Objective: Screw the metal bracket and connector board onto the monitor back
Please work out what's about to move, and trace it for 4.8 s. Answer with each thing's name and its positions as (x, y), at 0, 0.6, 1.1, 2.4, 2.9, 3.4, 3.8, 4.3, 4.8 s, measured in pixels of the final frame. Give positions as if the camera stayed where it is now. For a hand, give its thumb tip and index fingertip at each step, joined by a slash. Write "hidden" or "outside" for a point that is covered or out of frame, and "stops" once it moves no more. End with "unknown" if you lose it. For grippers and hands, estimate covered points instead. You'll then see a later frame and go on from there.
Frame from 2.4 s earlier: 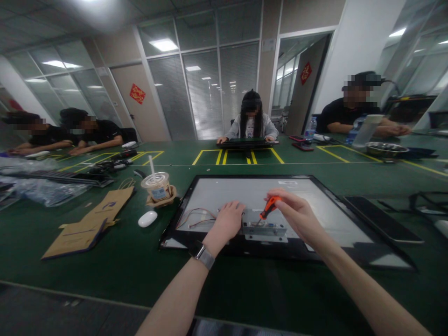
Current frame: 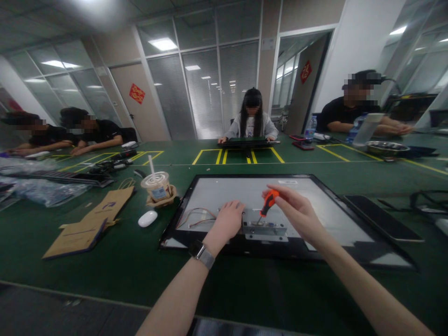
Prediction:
right hand: (275, 198)/(267, 189) (272, 200)/(270, 195) (274, 197)/(265, 190) (276, 198)/(266, 193) (276, 197)/(266, 192) (269, 205)/(270, 203) (273, 200)/(264, 194) (268, 204)/(265, 190) (276, 196)/(267, 192)

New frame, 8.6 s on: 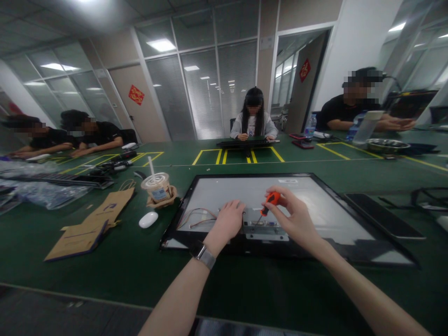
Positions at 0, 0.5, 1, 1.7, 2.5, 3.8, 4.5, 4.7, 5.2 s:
right hand: (267, 203)/(266, 194) (275, 197)/(265, 193) (277, 200)/(268, 199) (276, 202)/(268, 205) (275, 201)/(263, 199) (272, 199)/(263, 196) (272, 204)/(261, 193) (271, 202)/(263, 191) (267, 208)/(261, 198)

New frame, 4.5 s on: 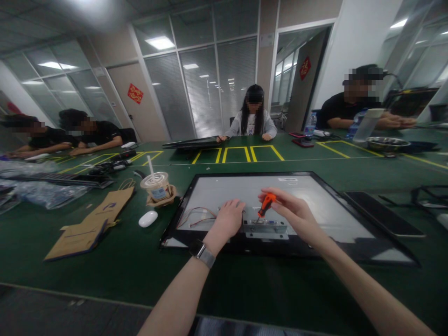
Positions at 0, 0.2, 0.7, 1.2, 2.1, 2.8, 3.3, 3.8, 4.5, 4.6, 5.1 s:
right hand: (271, 203)/(261, 192) (271, 201)/(262, 190) (267, 207)/(261, 197) (265, 207)/(259, 191) (274, 199)/(266, 194) (276, 199)/(268, 201) (276, 199)/(269, 201) (275, 200)/(268, 197) (269, 202)/(263, 192) (267, 203)/(265, 195) (268, 201)/(263, 192)

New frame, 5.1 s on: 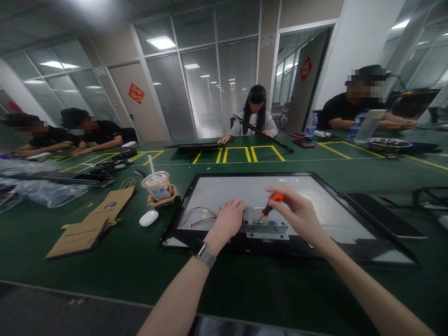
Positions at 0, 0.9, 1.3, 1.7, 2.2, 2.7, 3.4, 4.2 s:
orange and black screwdriver: (269, 207) (266, 206) (267, 207) (268, 205) (268, 206) (286, 200) (286, 202) (280, 205)
right hand: (269, 201)/(264, 192) (274, 198)/(264, 183) (272, 198)/(265, 194) (277, 192)/(269, 187) (271, 198)/(271, 195) (289, 186)/(290, 186) (282, 190)/(284, 189) (284, 190)/(277, 190)

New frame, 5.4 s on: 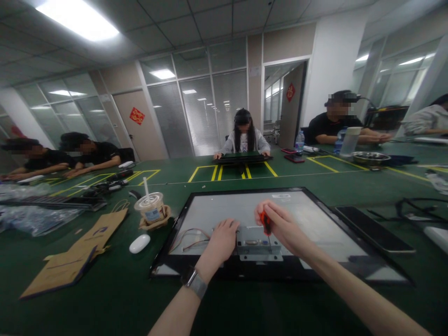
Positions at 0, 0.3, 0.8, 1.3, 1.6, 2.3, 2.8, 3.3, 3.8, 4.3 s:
orange and black screwdriver: (267, 227) (270, 224) (271, 220) (266, 219) (269, 217) (272, 222) (270, 224) (271, 224) stops
left hand: (230, 232)/(238, 224) (230, 232)/(238, 224) (231, 231)/(238, 223) (235, 224)/(241, 222) (285, 285)/(276, 283) (238, 225)/(242, 224) (234, 222)/(238, 229) stops
right hand: (263, 205)/(261, 215) (259, 203)/(264, 213) (261, 203)/(268, 210) (257, 196)/(260, 208) (262, 196)/(267, 207) (271, 208)/(266, 205) (271, 213)/(263, 206) (273, 209)/(264, 212) (275, 205)/(271, 208) (273, 207)/(269, 209)

